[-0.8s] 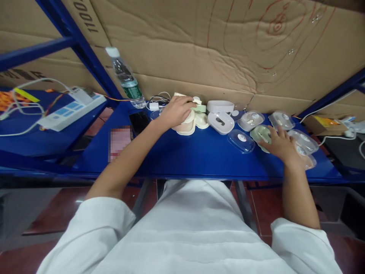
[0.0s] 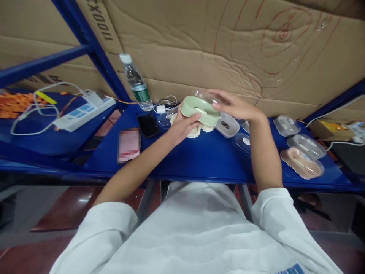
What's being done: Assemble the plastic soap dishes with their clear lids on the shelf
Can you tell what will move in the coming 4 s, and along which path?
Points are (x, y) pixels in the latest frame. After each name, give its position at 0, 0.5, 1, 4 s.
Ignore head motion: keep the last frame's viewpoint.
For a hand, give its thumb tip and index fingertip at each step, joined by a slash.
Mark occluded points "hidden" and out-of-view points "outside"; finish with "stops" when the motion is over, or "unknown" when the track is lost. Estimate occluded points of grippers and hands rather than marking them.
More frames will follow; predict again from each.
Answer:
green soap dish insert: (201, 110) (197, 110) (214, 92) hidden
cream soap dish base: (199, 123) (194, 119) (185, 100) (183, 103)
lilac soap dish insert: (263, 126) (263, 126) hidden (195, 101)
clear soap dish lid: (263, 123) (263, 123) hidden (216, 85)
left hand: (202, 114)/(197, 100) (201, 116)/(191, 97) (191, 106)/(174, 85) (200, 114)/(198, 106)
right hand: (209, 109)/(205, 93) (207, 114)/(201, 107) (222, 94)/(217, 92) (210, 98)/(217, 74)

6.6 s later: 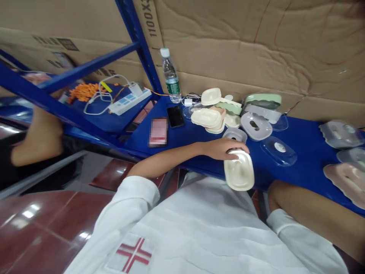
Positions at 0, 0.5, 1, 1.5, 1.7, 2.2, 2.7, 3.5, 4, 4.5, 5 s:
lilac soap dish insert: (235, 136) (233, 133) (234, 131) (238, 143) (239, 142) (250, 132) (234, 91) (236, 89) stops
cream soap dish base: (239, 170) (236, 166) (240, 156) (264, 124) (261, 79) (249, 93) stops
peach soap dish insert: (348, 183) (348, 183) (348, 183) (348, 183) (348, 183) (348, 183) (348, 183) (348, 183) (333, 184) (242, 159) (236, 139)
clear soap dish lid: (354, 180) (354, 180) (354, 180) (354, 180) (354, 180) (354, 180) (354, 180) (354, 180) (343, 183) (245, 156) (238, 136)
left hand: (242, 159)/(248, 154) (237, 155)/(243, 150) (235, 146)/(241, 140) (240, 142)/(245, 136) (236, 162)/(243, 145) (242, 149)/(248, 139) (223, 108)/(217, 91) (233, 136)/(236, 135) (235, 149)/(235, 150) (230, 166)/(250, 143) (229, 155)/(242, 124)

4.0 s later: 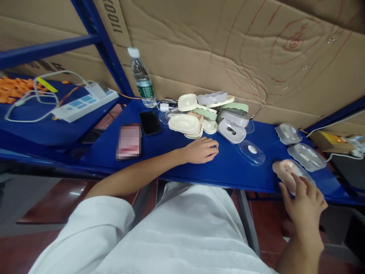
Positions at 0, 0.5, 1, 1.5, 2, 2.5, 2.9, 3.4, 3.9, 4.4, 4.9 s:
peach soap dish insert: (291, 175) (223, 163) (216, 144) (233, 170) (221, 153) (219, 142) (218, 129) (212, 130) (213, 149) (215, 142) (215, 144)
clear soap dish lid: (297, 173) (224, 160) (218, 141) (272, 126) hidden hidden hidden hidden hidden hidden hidden
cream soap dish base: hidden hidden hidden (227, 184) (219, 170) (212, 157) (208, 155) (235, 138) (256, 120) (257, 124) (257, 124)
left hand: (216, 154)/(215, 154) (212, 171)/(228, 147) (210, 160)/(219, 130) (211, 165)/(230, 166) (219, 158)/(220, 157) (217, 142)/(214, 140) (214, 139)/(217, 137) (197, 133)/(207, 133) (215, 159)/(216, 146) (213, 155)/(219, 151) (214, 158)/(220, 151)
right hand: (280, 182)/(293, 170) (223, 177)/(221, 168) (214, 154)/(211, 144) (281, 119)/(281, 120) (260, 122)/(267, 115) (218, 151)/(219, 138) (208, 167)/(209, 158) (241, 151)/(240, 146) (255, 122)/(256, 122) (298, 132)/(301, 127) (293, 165)/(308, 161)

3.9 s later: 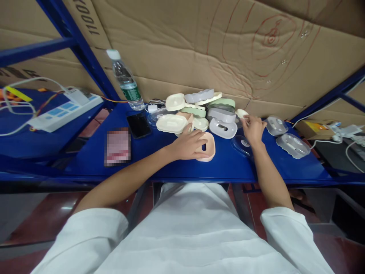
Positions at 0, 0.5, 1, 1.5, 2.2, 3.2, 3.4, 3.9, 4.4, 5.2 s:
cream soap dish base: (243, 115) (248, 122) stops
grey-lilac soap dish insert: (293, 146) (293, 146) (288, 152) (222, 139) (177, 102) (202, 122) (204, 119) (210, 116) (212, 126) (261, 109)
clear soap dish lid: (295, 143) (295, 143) (290, 149) (224, 134) (217, 121) hidden hidden hidden (201, 125) (201, 125)
cream soap dish base: hidden hidden hidden hidden (175, 111) (196, 134) (202, 141) (195, 128) (183, 116) (160, 100)
left hand: (207, 156)/(207, 143) (205, 153)/(210, 148) (206, 156)/(212, 148) (213, 155)/(206, 115) (180, 107)/(163, 86) (200, 134)/(194, 103) (199, 132)/(194, 102) (192, 119)/(191, 110) (179, 109)/(181, 110) (149, 91)/(140, 87)
right hand: (243, 118)/(244, 117) (282, 124)/(285, 119) (281, 155)/(294, 150) (226, 150)/(229, 129) (210, 130)/(217, 115) (208, 137)/(203, 127) (210, 133)/(206, 125) (213, 129)/(210, 122) (214, 130)/(212, 129) (261, 109)/(261, 113)

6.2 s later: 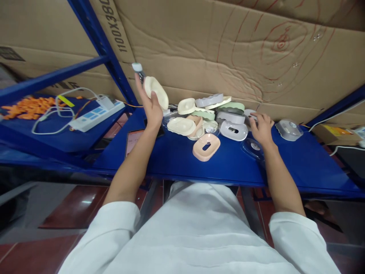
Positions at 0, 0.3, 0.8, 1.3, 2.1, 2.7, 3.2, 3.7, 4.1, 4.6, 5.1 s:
cream soap dish base: (156, 93) (166, 97) (166, 108) stops
lilac soap dish insert: (289, 131) (289, 131) (289, 131) (287, 128) (297, 100) (206, 128) (208, 128) (208, 129) (207, 128) (207, 126) (208, 126)
clear soap dish lid: (290, 128) (290, 128) (290, 128) (288, 126) (306, 100) (215, 127) (266, 106) (255, 116) (253, 115) (256, 114) (256, 114)
cream soap dish base: hidden hidden hidden hidden (288, 101) (196, 130) stops
left hand: (155, 88)/(151, 80) (174, 104)/(168, 88) (180, 110)/(177, 101) (191, 117)/(194, 116) (210, 136)/(208, 107) (212, 147)/(216, 129) (211, 143)/(214, 128) stops
right hand: (252, 119)/(250, 114) (250, 120)/(248, 115) (259, 117)/(260, 112) (279, 129)/(292, 126) (292, 112)/(310, 106) (224, 145)/(226, 126) (261, 113)/(272, 106) (254, 117)/(259, 112) (251, 117)/(256, 107) (209, 152)/(208, 131) (213, 146)/(210, 131)

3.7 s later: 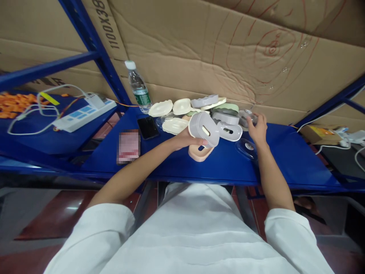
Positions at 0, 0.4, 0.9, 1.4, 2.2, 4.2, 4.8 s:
lilac soap dish insert: (205, 129) (205, 129) (203, 128) (205, 126) (223, 114) (213, 125) (212, 126)
cream soap dish base: (191, 129) (191, 128) (191, 127) (192, 130) (175, 101) hidden (206, 94)
left hand: (207, 144)/(210, 129) (206, 143)/(210, 128) (207, 142)/(210, 126) (205, 144)/(209, 128) (177, 101)/(162, 91) unknown
right hand: (248, 118)/(252, 113) (245, 118)/(250, 109) (205, 152)/(204, 131) (209, 147)/(206, 132) (222, 134)/(224, 120) (215, 137)/(216, 131) (214, 136)/(214, 130)

